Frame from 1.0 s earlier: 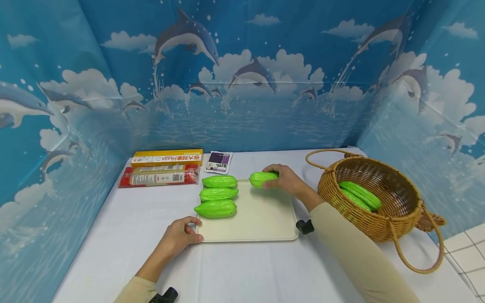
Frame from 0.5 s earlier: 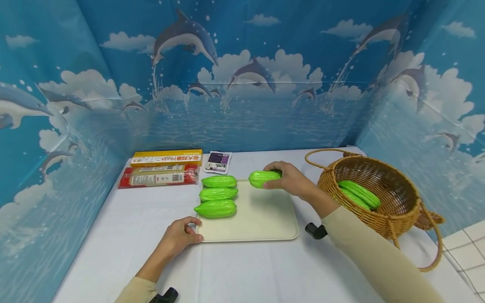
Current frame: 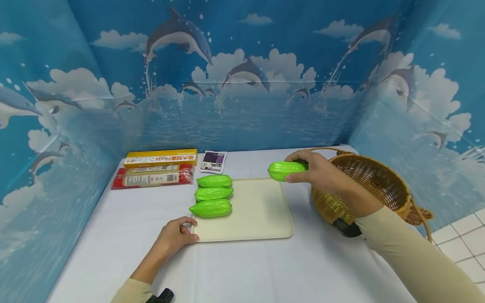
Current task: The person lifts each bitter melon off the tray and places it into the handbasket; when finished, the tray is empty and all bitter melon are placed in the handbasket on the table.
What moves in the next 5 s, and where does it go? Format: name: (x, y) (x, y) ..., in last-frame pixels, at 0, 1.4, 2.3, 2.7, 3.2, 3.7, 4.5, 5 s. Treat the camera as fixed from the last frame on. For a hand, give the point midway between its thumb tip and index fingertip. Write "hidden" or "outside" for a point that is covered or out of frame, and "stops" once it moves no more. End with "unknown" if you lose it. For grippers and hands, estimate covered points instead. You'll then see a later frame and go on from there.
green bitter melon: (289, 171) (357, 172) (346, 194) hidden hidden hidden hidden hidden
right hand: (292, 170) (354, 159) (339, 179) (340, 179) (352, 155) (307, 148) (235, 197) (229, 205)

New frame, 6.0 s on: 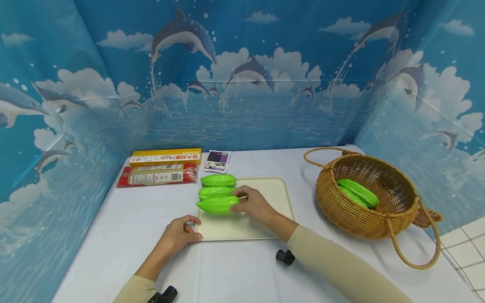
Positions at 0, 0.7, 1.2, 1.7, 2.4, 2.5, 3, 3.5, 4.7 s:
green bitter melon: (220, 204) (247, 189) (258, 184) (294, 166) (345, 156) (349, 156) (362, 172) (356, 187) (355, 196)
right hand: (238, 202) (260, 189) (271, 184) (303, 166) (351, 150) (355, 150) (368, 167) (359, 179) (355, 184)

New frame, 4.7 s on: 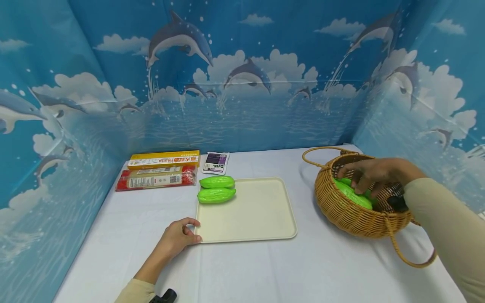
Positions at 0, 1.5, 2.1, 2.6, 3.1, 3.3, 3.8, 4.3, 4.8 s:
right hand: (353, 183) (320, 141) (286, 158) (256, 169) (234, 179) (230, 183) (226, 192) (223, 195) (222, 197)

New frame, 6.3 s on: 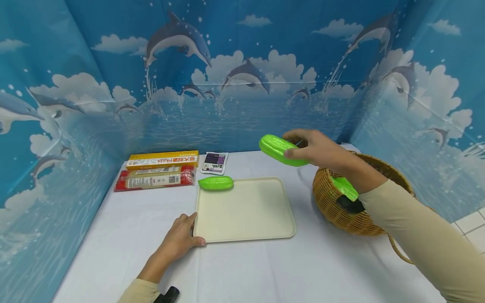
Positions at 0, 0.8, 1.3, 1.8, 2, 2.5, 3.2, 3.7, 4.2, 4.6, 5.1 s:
green bitter melon: (284, 151) (341, 145) (361, 158) (366, 171) (364, 174) (359, 185) (354, 188) stops
right hand: (290, 146) (346, 138) (363, 147) (368, 162) (365, 165) (360, 176) (362, 164) (362, 135) (325, 145) (269, 166) (230, 175)

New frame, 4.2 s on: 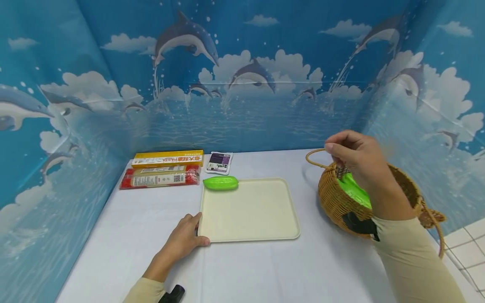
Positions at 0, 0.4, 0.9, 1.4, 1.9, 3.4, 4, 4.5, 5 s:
green bitter melon: (221, 183) (221, 183) (221, 183) (220, 182) (220, 184) (238, 172) (267, 164) (290, 163) (312, 157)
right hand: (332, 145) (275, 166) (235, 174) (226, 179) (228, 182) (247, 171) (276, 161) (298, 160) (321, 154)

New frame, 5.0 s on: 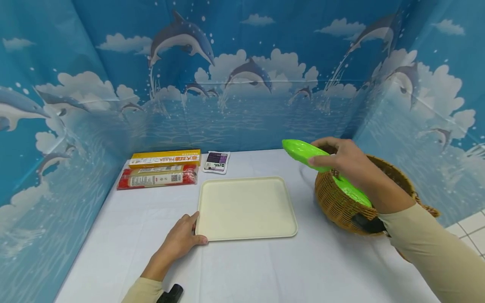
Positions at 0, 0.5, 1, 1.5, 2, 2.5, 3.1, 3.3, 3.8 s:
green bitter melon: (307, 155) (328, 152) (354, 150) (371, 151) (367, 174) (361, 182) stops
right hand: (317, 152) (336, 147) (364, 146) (377, 144) (371, 165) (362, 173) (361, 172) stops

